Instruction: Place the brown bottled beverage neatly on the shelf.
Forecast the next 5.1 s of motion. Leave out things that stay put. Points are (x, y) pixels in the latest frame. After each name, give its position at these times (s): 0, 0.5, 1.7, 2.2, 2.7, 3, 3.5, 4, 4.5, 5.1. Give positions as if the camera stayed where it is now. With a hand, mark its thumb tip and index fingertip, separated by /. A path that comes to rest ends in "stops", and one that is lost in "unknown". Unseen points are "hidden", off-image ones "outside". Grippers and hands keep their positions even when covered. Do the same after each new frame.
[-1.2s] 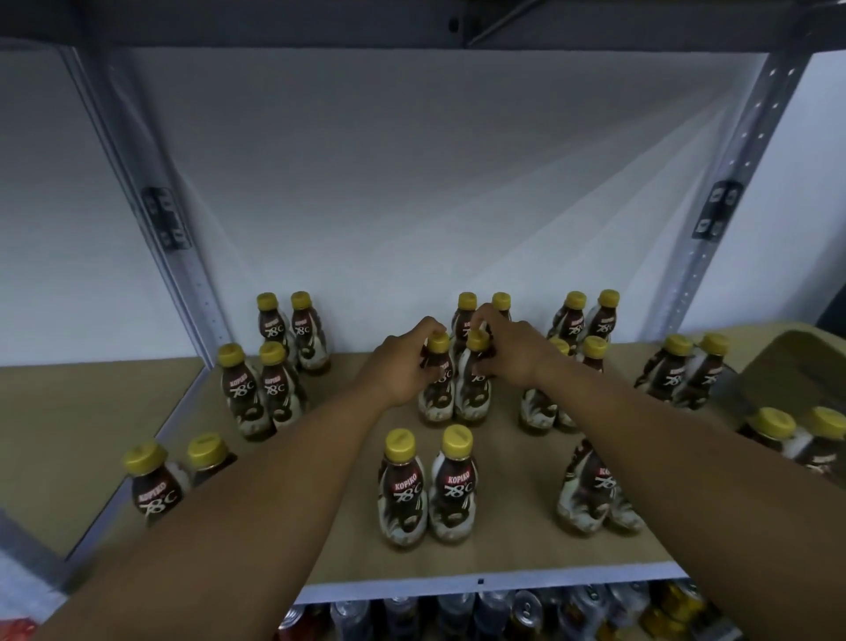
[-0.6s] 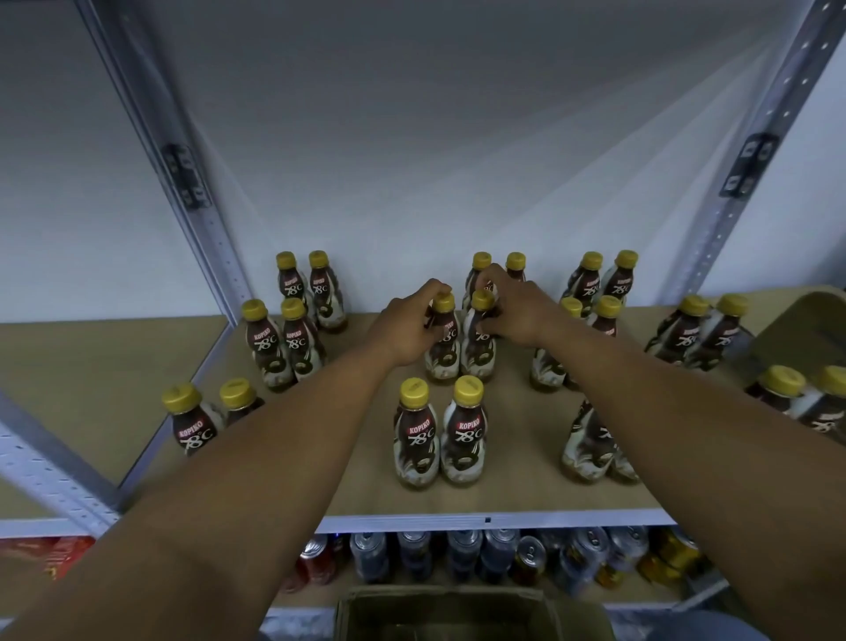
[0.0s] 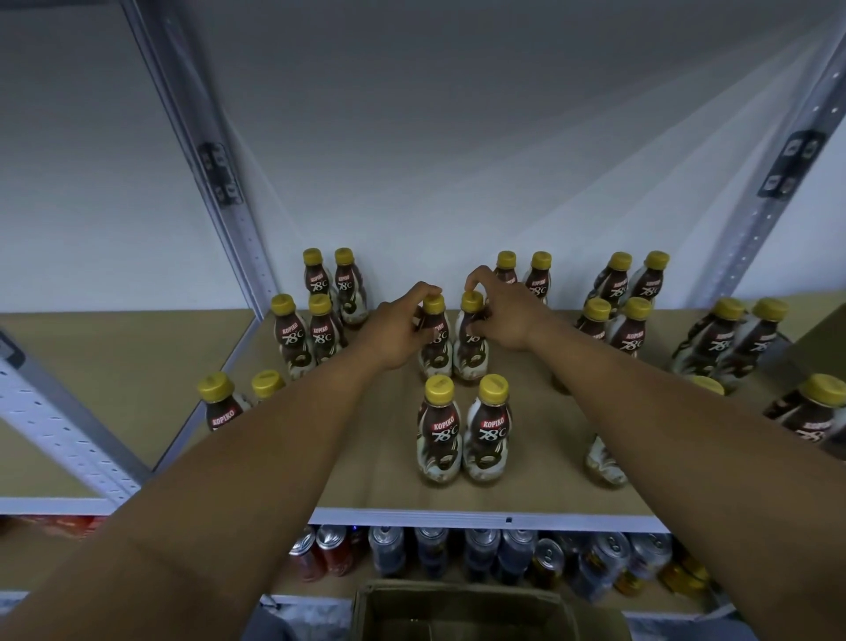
brown Kopiko bottle with yellow cap: (505, 275) (505, 275) (505, 275) (505, 275) (505, 275) (505, 275) (510, 278) (506, 282) (473, 281) (439, 281)
brown Kopiko bottle with yellow cap: (537, 282) (537, 282) (537, 282) (537, 282) (537, 282) (537, 282) (541, 271) (537, 274) (503, 278) (468, 277)
left hand: (436, 330)/(439, 293) (436, 331)/(435, 292) (437, 333)/(438, 294) (441, 334)/(440, 293) (448, 250)/(446, 244) (496, 254)/(490, 237) (511, 282)/(508, 256) (507, 281)/(506, 256) (474, 283)/(472, 258) (443, 281)/(441, 256)
right hand: (472, 328)/(469, 293) (469, 327)/(469, 292) (469, 327)/(472, 292) (469, 326)/(473, 293) (513, 244)/(521, 245) (532, 256)/(543, 238) (534, 283)/(539, 256) (532, 283)/(536, 252) (499, 283)/(504, 254) (466, 283)/(470, 253)

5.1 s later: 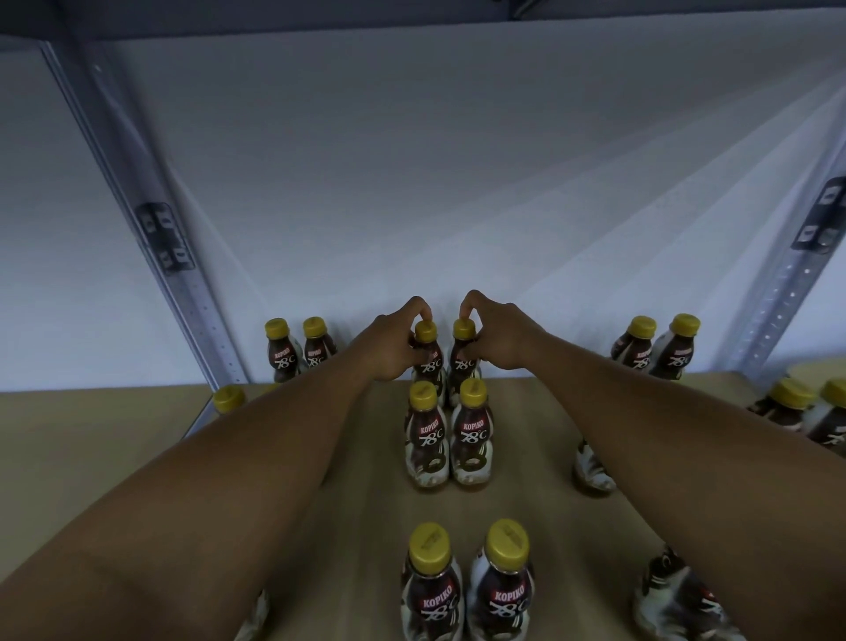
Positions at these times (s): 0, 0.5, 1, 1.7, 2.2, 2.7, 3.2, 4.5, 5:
brown Kopiko bottle with yellow cap: (633, 349) (633, 349) (633, 349) (633, 349) (633, 349) (633, 349) (642, 357) (575, 356) (574, 357)
brown Kopiko bottle with yellow cap: (674, 350) (674, 350) (674, 350) (674, 350) (674, 350) (674, 350) (682, 363) (615, 358) (613, 358)
left hand: (432, 356)/(429, 325) (427, 350)/(426, 320) (430, 350)/(429, 319) (437, 313)/(429, 290) (599, 289)/(591, 295) (651, 333)/(643, 307) (645, 352)/(648, 320) (579, 348)/(580, 314) (576, 349)/(579, 313)
right hand: (461, 356)/(464, 320) (456, 349)/(460, 315) (457, 349)/(460, 314) (475, 324)/(485, 306) (651, 293)/(663, 289) (693, 326)/(695, 302) (683, 349)/(680, 319) (611, 340)/(613, 315) (610, 342)/(611, 313)

